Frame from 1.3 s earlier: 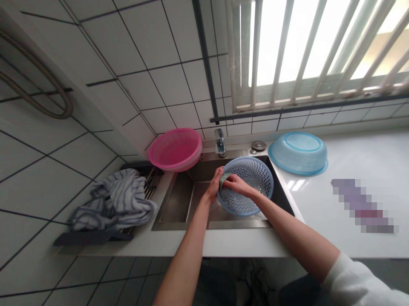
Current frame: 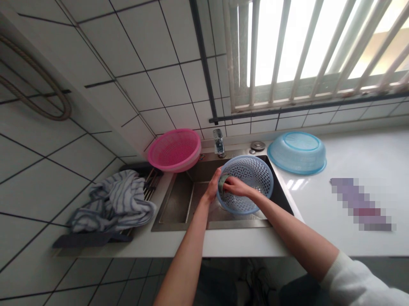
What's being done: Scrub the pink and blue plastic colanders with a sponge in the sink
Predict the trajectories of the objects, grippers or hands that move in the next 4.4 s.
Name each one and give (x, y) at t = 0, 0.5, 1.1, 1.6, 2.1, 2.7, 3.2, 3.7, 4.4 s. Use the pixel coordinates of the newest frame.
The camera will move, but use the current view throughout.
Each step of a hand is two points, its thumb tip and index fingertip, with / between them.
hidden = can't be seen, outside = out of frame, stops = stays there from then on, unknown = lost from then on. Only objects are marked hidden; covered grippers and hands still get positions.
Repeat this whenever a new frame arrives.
green sponge: (222, 183) (226, 177) (227, 173) (223, 179) (223, 179) (233, 170) (230, 172) (228, 174) (232, 173)
right hand: (222, 183)/(222, 186) (224, 177)/(223, 180) (224, 176)/(225, 180) (222, 184)/(222, 186) (223, 182)/(225, 186) (228, 170)/(227, 173) (227, 171)/(226, 174) (225, 178)/(224, 181) (229, 171)/(227, 173)

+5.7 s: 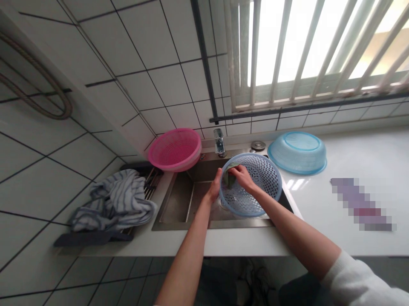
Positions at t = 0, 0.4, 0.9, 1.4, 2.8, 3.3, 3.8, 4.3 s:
green sponge: (230, 174) (229, 171) (227, 174) (223, 178) (225, 177) (229, 174) (229, 176) (221, 184)
right hand: (227, 173)/(225, 176) (227, 172)/(226, 175) (225, 176)/(225, 179) (223, 181)/(224, 184) (224, 179)/(225, 182) (227, 174)/(225, 176) (227, 175)/(226, 178) (223, 187)/(223, 190)

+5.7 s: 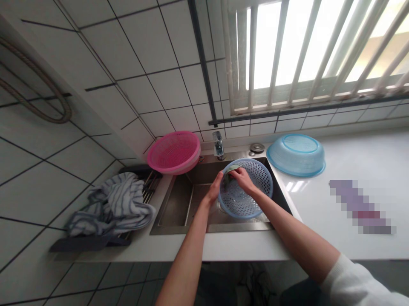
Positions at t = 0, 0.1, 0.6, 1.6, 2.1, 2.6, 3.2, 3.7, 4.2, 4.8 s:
green sponge: (229, 173) (228, 173) (221, 184) (226, 180) (226, 183) (222, 188) (226, 179) (226, 177) (226, 179) (223, 183)
right hand: (227, 174)/(225, 176) (226, 177)/(224, 179) (222, 185)/(223, 187) (224, 182)/(222, 184) (226, 183)/(225, 186) (223, 191)/(223, 194) (223, 181)/(222, 184) stops

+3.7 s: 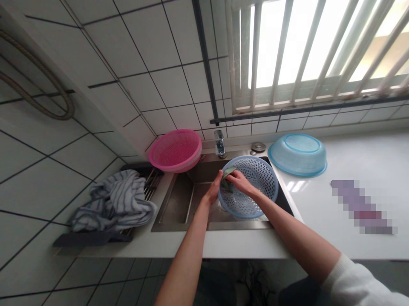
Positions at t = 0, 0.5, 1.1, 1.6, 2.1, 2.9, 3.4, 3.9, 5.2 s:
green sponge: (227, 176) (227, 178) (224, 182) (222, 186) (228, 177) (229, 183) (228, 181) (226, 179) (225, 176)

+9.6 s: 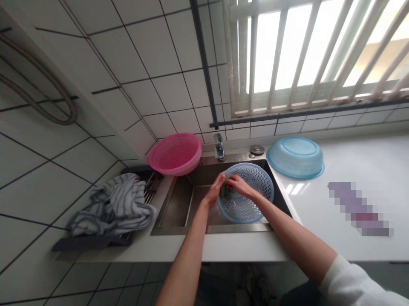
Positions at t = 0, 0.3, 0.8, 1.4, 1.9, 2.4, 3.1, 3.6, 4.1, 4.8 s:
green sponge: (225, 188) (222, 190) (227, 184) (226, 181) (222, 186) (223, 184) (231, 179) (226, 182) (224, 188) (226, 182)
right hand: (227, 182)/(226, 184) (224, 186)/(225, 190) (227, 179)/(227, 183) (226, 182)/(226, 186) (222, 189)/(223, 193) (224, 182)/(224, 186) (229, 174)/(227, 177) (225, 182)/(223, 184) (223, 186)/(222, 188) (226, 180)/(224, 182)

